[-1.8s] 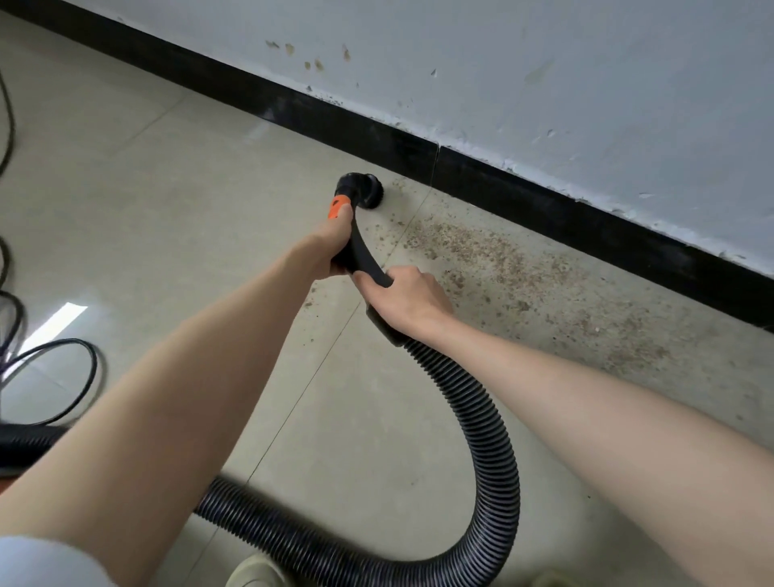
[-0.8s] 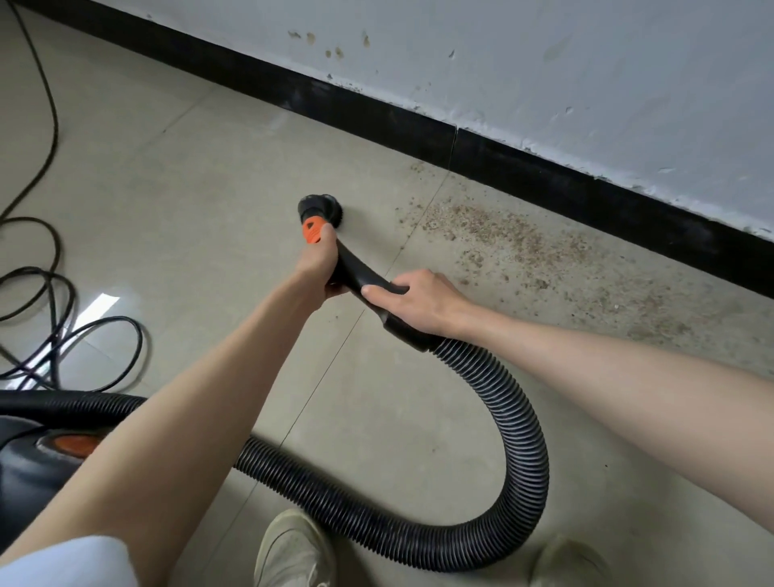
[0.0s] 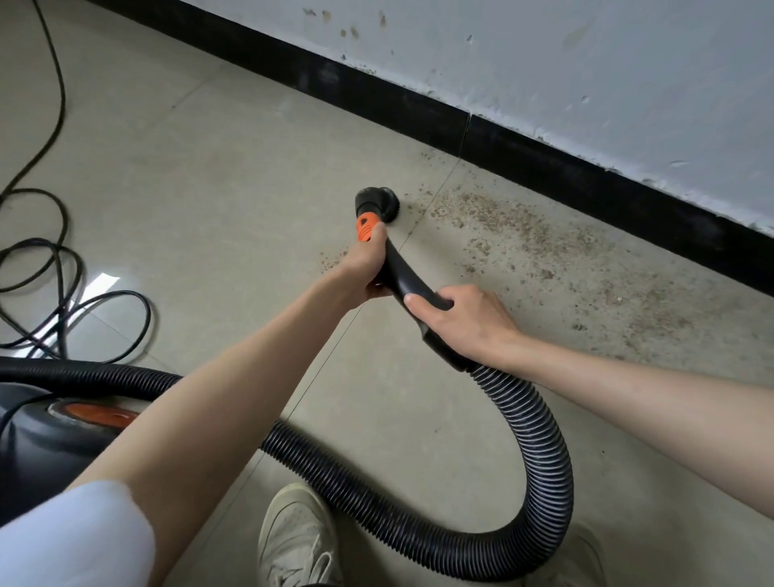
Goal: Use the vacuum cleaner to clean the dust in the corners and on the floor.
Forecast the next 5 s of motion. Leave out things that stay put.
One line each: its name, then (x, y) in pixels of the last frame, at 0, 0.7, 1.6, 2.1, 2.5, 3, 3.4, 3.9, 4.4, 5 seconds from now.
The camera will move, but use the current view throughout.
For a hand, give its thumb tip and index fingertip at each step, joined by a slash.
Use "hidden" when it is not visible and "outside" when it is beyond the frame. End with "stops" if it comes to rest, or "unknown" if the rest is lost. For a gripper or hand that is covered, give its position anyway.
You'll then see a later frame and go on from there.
black vacuum hose handle with orange slider and round brush nozzle: (398, 272) (338, 344) (329, 334) (373, 357) (382, 343) (367, 386) (424, 404) (430, 407) (409, 320) (428, 276)
left hand: (384, 227)/(390, 250) (310, 298)/(315, 309) (308, 290)/(321, 303) (352, 312)/(365, 332) (363, 300)/(376, 318) (340, 344)/(352, 356) (400, 349)/(395, 358) (409, 351)/(410, 365) (395, 261)/(401, 291) (411, 237)/(412, 257)
right hand: (404, 289)/(441, 323) (348, 368)/(393, 388) (334, 351)/(372, 365) (380, 380)/(424, 402) (383, 364)/(422, 392) (379, 406)/(421, 430) (434, 429)/(479, 457) (438, 439)/(480, 468) (433, 364)/(449, 383) (440, 300)/(458, 327)

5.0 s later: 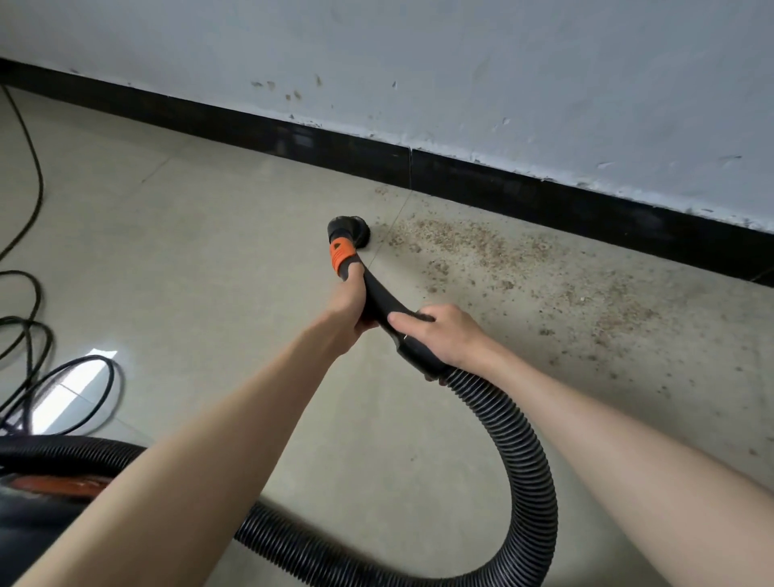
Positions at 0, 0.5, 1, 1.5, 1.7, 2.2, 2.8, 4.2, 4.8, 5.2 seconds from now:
black vacuum hose handle with orange slider and round brush nozzle: (377, 298) (402, 299) (377, 245) (403, 245) (413, 252) (389, 266) (389, 282) (421, 308) (427, 367) (395, 352)
left hand: (360, 263)/(366, 284) (383, 260)/(386, 280) (359, 211)/(364, 232) (388, 209)/(391, 232) (398, 214)/(403, 236) (372, 229)/(377, 250) (372, 239)/(371, 260) (404, 263)/(409, 286) (407, 314)/(413, 337) (381, 295)/(378, 314)
right hand: (385, 317)/(410, 343) (412, 324)/(439, 338) (383, 261)/(404, 272) (404, 261)/(424, 279) (412, 268)/(430, 288) (395, 285)/(421, 302) (397, 303)/(418, 319) (423, 334)/(448, 353) (427, 401)/(463, 421) (408, 392)/(438, 412)

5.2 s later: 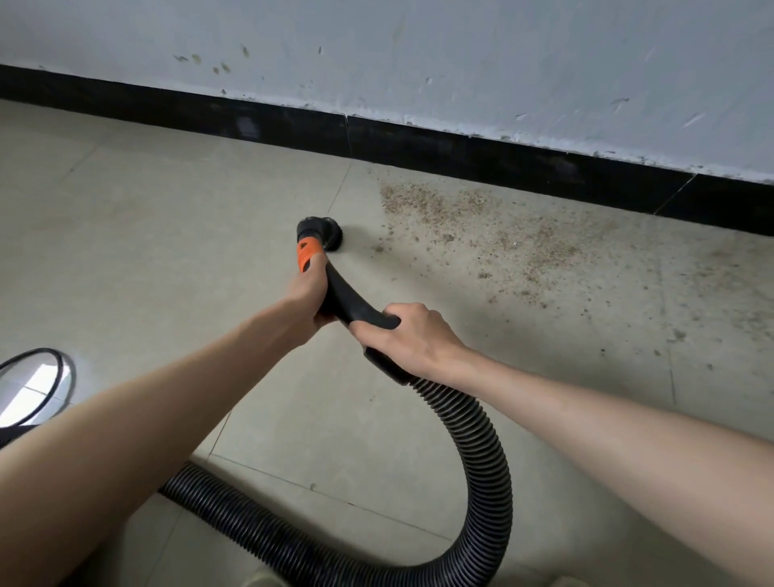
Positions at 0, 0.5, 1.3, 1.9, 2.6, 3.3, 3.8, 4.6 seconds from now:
black vacuum hose handle with orange slider and round brush nozzle: (341, 297) (396, 321) (385, 378) (375, 402) (415, 337) (394, 262) (373, 224) (355, 223)
left hand: (324, 248)/(326, 270) (377, 268)/(383, 291) (365, 333)/(376, 354) (360, 353)/(369, 375) (401, 293)/(404, 316) (376, 215)/(378, 237) (358, 176)/(357, 201) (343, 176)/(342, 205)
right hand: (351, 323)/(382, 340) (404, 352)/(434, 370) (388, 410)/(426, 433) (367, 428)/(407, 449) (403, 353)/(432, 380) (400, 283)/(420, 297) (383, 238)/(408, 254) (362, 237)/(387, 254)

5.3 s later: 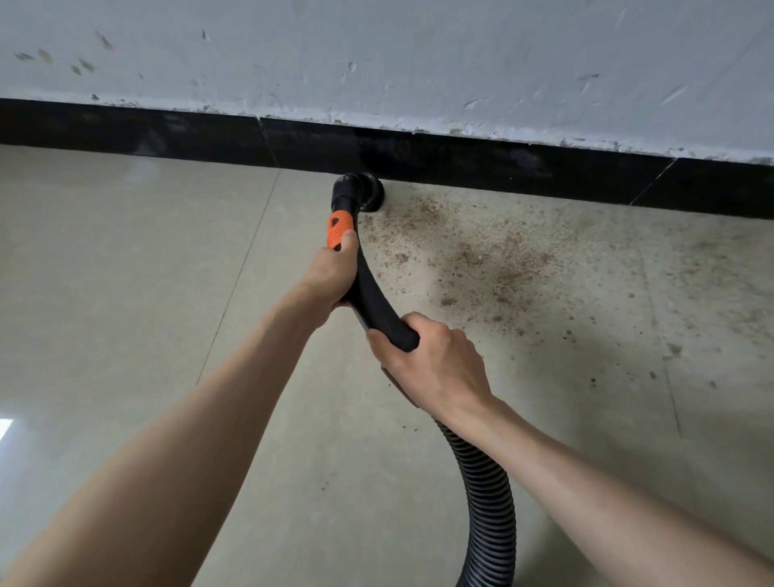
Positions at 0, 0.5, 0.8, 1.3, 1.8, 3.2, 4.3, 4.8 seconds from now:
black vacuum hose handle with orange slider and round brush nozzle: (368, 297) (353, 277) (410, 288) (401, 292) (310, 307) (339, 293) (403, 346) (451, 338)
left hand: (350, 230)/(353, 257) (330, 215)/(332, 240) (392, 221)/(388, 247) (388, 220)/(383, 247) (292, 235)/(295, 258) (325, 220)/(329, 255) (394, 272)/(396, 300) (444, 260)/(441, 290)
right hand: (370, 328)/(401, 351) (362, 303)/(390, 320) (418, 318)/(442, 338) (401, 320)/(425, 345) (311, 340)/(347, 361) (341, 325)/(361, 345) (406, 390)/(427, 418) (449, 375)/(467, 411)

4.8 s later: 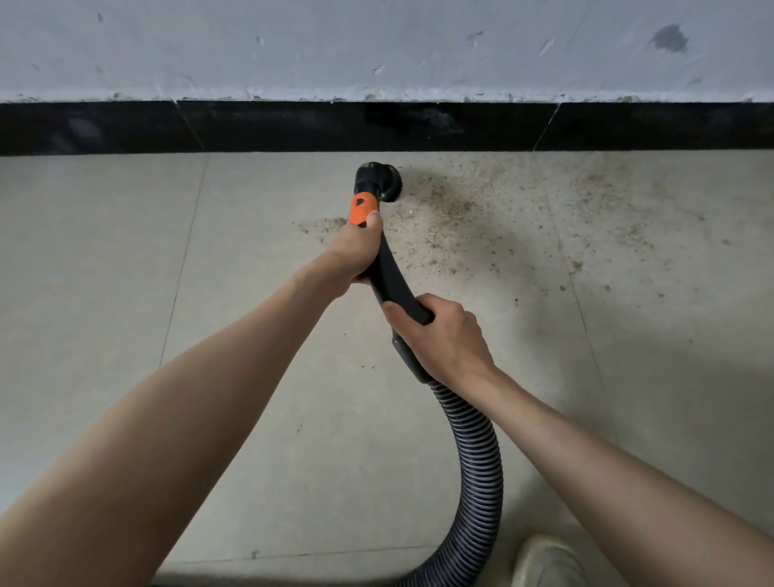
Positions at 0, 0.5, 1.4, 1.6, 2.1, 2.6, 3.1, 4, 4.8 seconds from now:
black vacuum hose handle with orange slider and round brush nozzle: (387, 276) (264, 278) (337, 325) (371, 314) (400, 292) (315, 324) (344, 365) (410, 313) (343, 393)
left hand: (373, 211)/(376, 240) (237, 214)/(253, 247) (316, 265)/(324, 290) (351, 251)/(356, 277) (384, 229)/(386, 256) (286, 261)/(296, 285) (315, 297)/(323, 320) (396, 243)/(398, 269) (314, 325)/(324, 346)
right hand: (387, 302)/(407, 330) (263, 305)/(294, 323) (348, 362)/(381, 383) (382, 350)/(404, 374) (404, 320)/(422, 349) (323, 357)/(351, 376) (354, 407)/(386, 425) (412, 342)/(433, 372) (356, 448)/(395, 460)

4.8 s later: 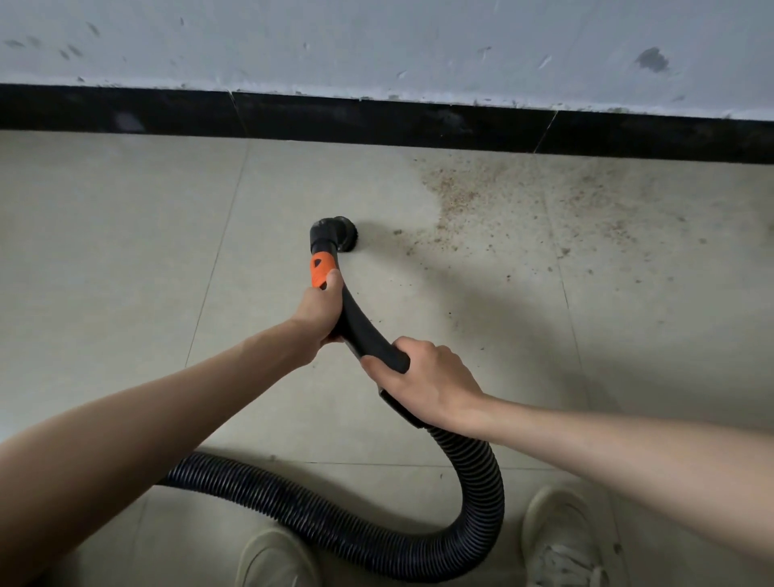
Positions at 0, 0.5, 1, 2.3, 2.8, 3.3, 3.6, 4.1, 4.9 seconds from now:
black vacuum hose handle with orange slider and round brush nozzle: (354, 323) (403, 333) (422, 296) (431, 377) (475, 365) (472, 372) (451, 412) (408, 433) (524, 396)
left hand: (335, 271)/(341, 293) (388, 275)/(390, 296) (410, 241)/(410, 264) (413, 330)/(411, 349) (467, 311)/(455, 332) (460, 316)/(459, 340) (434, 359)/(440, 380) (383, 397)/(389, 412) (528, 352)/(528, 381)
right hand: (363, 354)/(393, 372) (409, 363)/(439, 390) (423, 321)/(440, 347) (439, 409)/(454, 417) (476, 392)/(492, 411) (478, 387)/(491, 423) (454, 439)/(472, 471) (415, 453)/(449, 485) (524, 393)/(521, 439)

